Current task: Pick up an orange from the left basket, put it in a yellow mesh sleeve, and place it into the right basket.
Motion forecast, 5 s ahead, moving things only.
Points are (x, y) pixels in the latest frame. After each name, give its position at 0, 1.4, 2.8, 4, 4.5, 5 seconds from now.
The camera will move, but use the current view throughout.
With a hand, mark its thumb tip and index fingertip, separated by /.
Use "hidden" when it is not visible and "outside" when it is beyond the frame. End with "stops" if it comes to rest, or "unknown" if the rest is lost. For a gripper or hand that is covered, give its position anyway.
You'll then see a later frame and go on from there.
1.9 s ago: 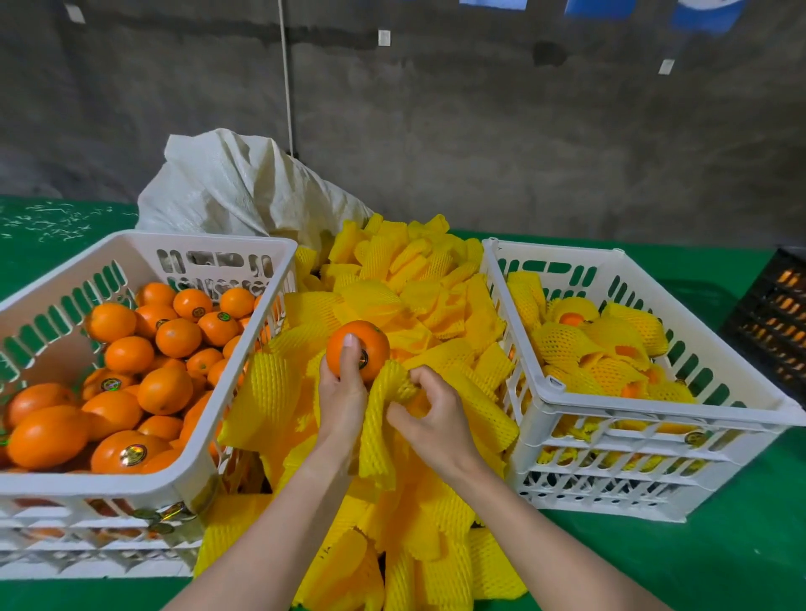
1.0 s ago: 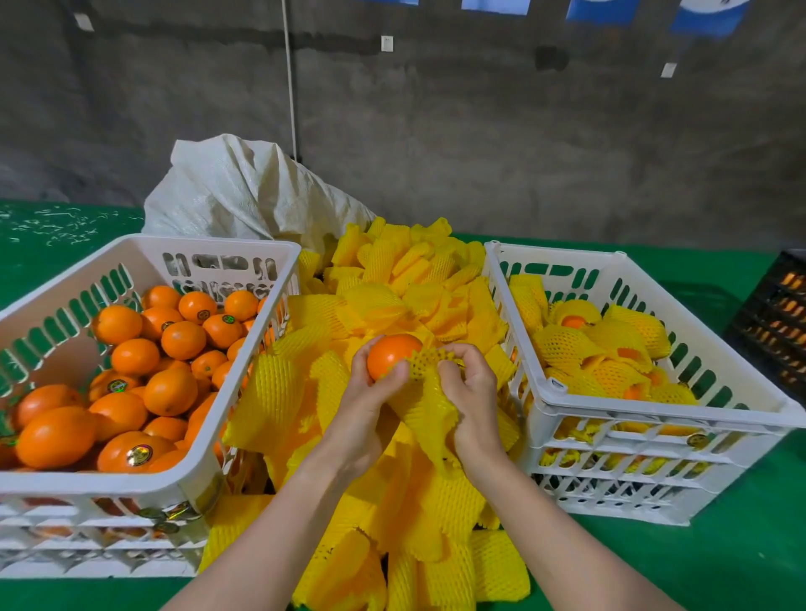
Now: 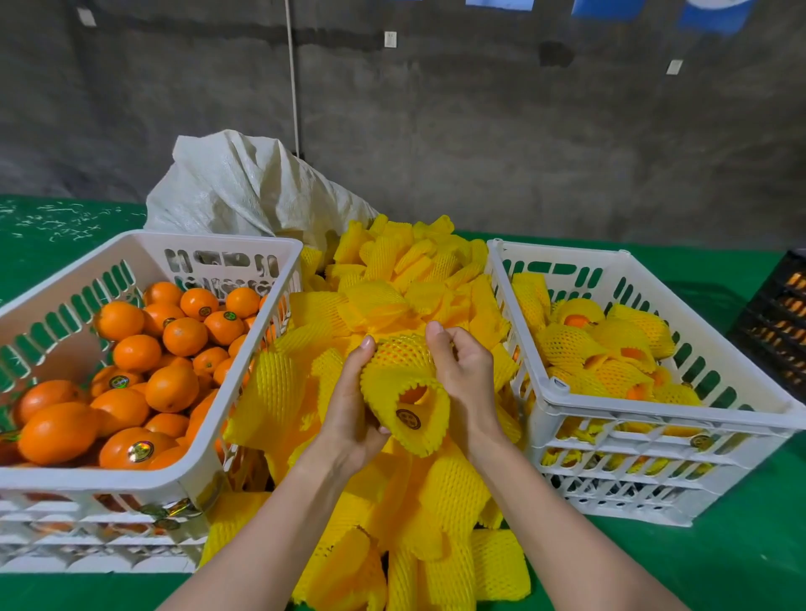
orange with sticker: (402, 374) (400, 385) (407, 397) (551, 319) hidden hidden
yellow mesh sleeve: (404, 391) (405, 386) (406, 393) (547, 319) (553, 305) (553, 305)
left hand: (382, 339)/(417, 348) (358, 325)/(353, 375) (397, 343)/(431, 363) (462, 323)/(475, 324) (560, 348)/(559, 335) (521, 349)/(522, 333)
right hand: (429, 324)/(440, 361) (417, 349)/(395, 362) (431, 337)/(449, 376) (532, 305)/(565, 267) (537, 294)/(578, 271) (532, 266)/(534, 260)

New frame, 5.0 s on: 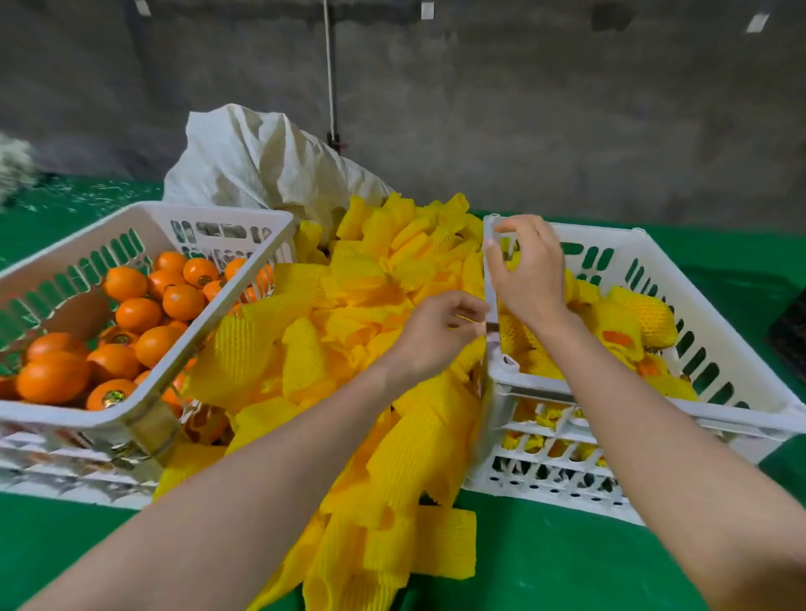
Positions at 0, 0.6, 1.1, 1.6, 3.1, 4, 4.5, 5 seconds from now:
orange: hidden hidden hidden (175, 391) (288, 320) (286, 340) (295, 338) (310, 342)
yellow mesh sleeve: hidden (364, 348) (231, 352) (231, 345) (325, 364) (291, 353) (298, 342) (315, 345)
left hand: (473, 325)/(479, 309) (318, 348)/(316, 316) (242, 331)/(221, 332) (180, 387)/(197, 370) (276, 291)/(291, 304) (234, 294)/(296, 302) (266, 291)/(326, 314) (263, 280)/(280, 319)
right hand: (492, 237)/(499, 231) (360, 319)/(357, 298) (228, 312)/(240, 302) (237, 300)/(238, 305) (323, 312)/(308, 319) (306, 296)/(303, 303) (320, 288)/(312, 320) (351, 304)/(304, 319)

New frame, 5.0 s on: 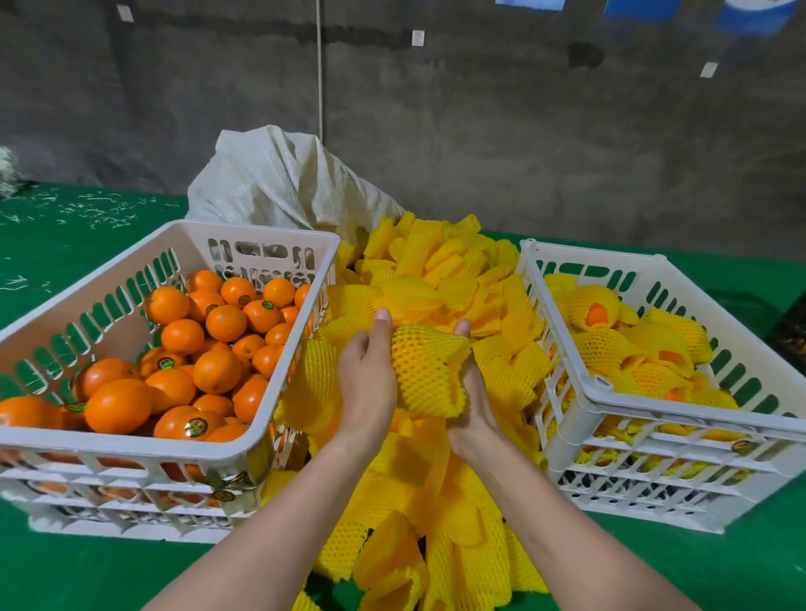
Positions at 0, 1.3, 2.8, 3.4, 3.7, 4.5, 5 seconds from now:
orange: (423, 365) (425, 381) (644, 294) hidden hidden hidden hidden
yellow mesh sleeve: (428, 368) (425, 380) (639, 285) hidden hidden hidden hidden
yellow mesh sleeve: hidden hidden (391, 372) (391, 372) (391, 372) (350, 366) (299, 365)
left hand: (382, 306)/(393, 343) (432, 328)/(452, 348) (635, 358)/(620, 345) (522, 315)/(532, 300) (411, 313)/(419, 309) (351, 364)/(335, 362) unknown
right hand: (457, 328)/(411, 342) (450, 331)/(447, 350) (615, 284)/(646, 254) (564, 288)/(555, 280) (414, 396)/(428, 377) (353, 352)/(355, 309) (317, 333)/(324, 335)

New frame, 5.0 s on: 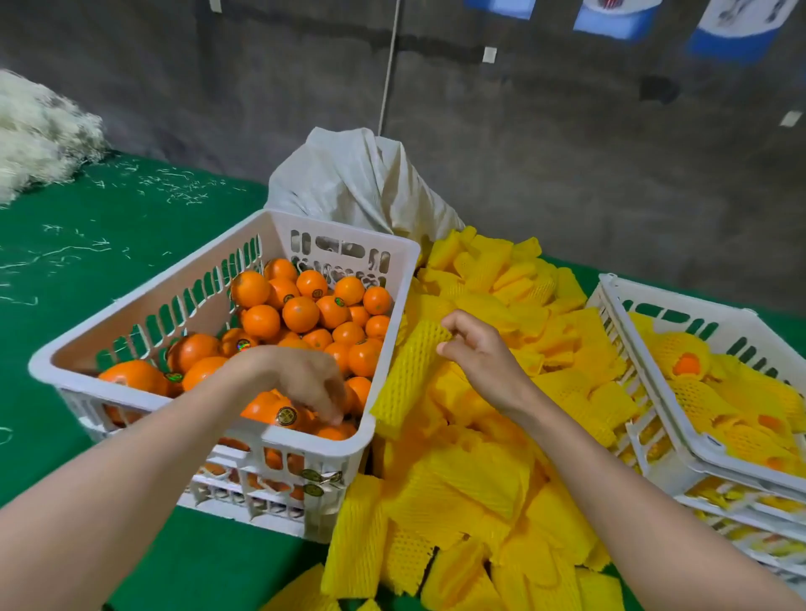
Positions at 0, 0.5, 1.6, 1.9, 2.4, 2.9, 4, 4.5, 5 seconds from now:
orange: hidden (338, 364) (529, 367) (543, 357) (532, 388) (532, 392) (542, 394) (539, 402) (538, 417)
yellow mesh sleeve: (409, 374) (443, 384) (574, 416) (543, 412) (533, 397) (537, 393) (536, 395) (539, 396) (535, 417)
right hand: (432, 345)/(438, 348) (463, 347)/(455, 344) (571, 362)/(566, 365) (579, 368)/(573, 374) (577, 352)/(574, 374) (549, 362)/(552, 371) (556, 364)/(523, 360) (569, 358)/(538, 365) (608, 384)/(579, 409)

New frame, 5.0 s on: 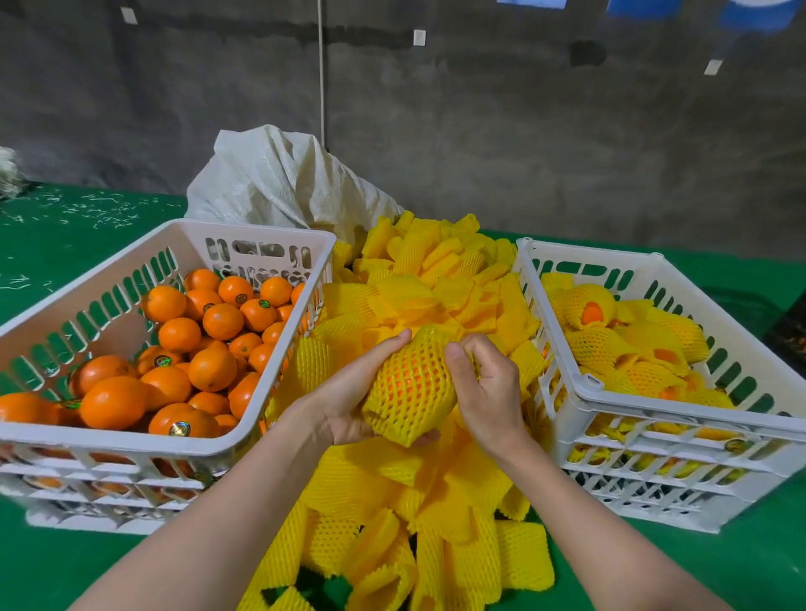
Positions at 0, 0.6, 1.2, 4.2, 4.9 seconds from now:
orange: (411, 384) (427, 382) (591, 323) hidden hidden
yellow mesh sleeve: (411, 384) (427, 378) (590, 316) hidden hidden
orange: hidden hidden hidden (371, 309) (407, 337)
yellow mesh sleeve: (305, 372) (305, 372) (305, 372) (412, 388) (409, 377)
left hand: (416, 337)/(446, 378) (437, 343)/(427, 337) (534, 309)/(551, 303) (351, 289)/(368, 276) (394, 328)/(399, 311)
right hand: (454, 341)/(455, 371) (435, 387)/(445, 360) (558, 328)/(601, 295) (383, 359)/(377, 333) (422, 332)/(419, 330)

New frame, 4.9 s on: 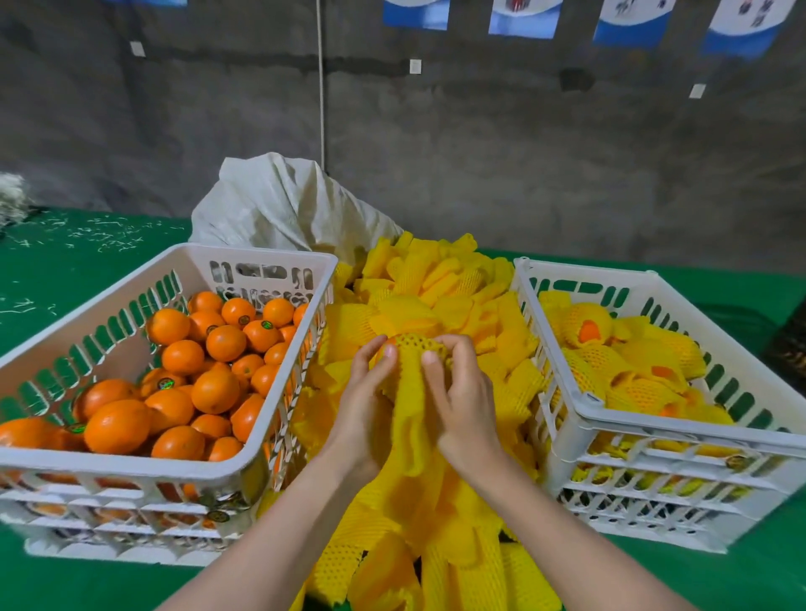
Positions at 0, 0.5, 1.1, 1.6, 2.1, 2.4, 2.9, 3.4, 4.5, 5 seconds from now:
orange: (409, 358) (417, 390) (425, 391) (435, 391) (426, 396) (423, 397) (447, 374) (619, 332) (620, 305) hidden
yellow mesh sleeve: (412, 397) (426, 393) (429, 396) (430, 391) (424, 392) (423, 397) (443, 371) (610, 330) (608, 294) hidden
left hand: (396, 349)/(400, 331) (398, 346)/(412, 358) (392, 333)/(404, 379) (400, 341)/(418, 358) (396, 333)/(419, 361) (429, 348)/(451, 373) (433, 321)/(455, 340) (567, 318)/(588, 328) (609, 361)/(606, 355) (556, 380)/(561, 368)
right hand: (424, 352)/(421, 350) (443, 328)/(449, 365) (456, 330)/(416, 348) (446, 351)/(420, 358) (447, 347)/(421, 362) (446, 353)/(436, 365) (432, 372)/(441, 334) (589, 333)/(620, 298) (606, 287)/(608, 283) (549, 288)/(543, 287)

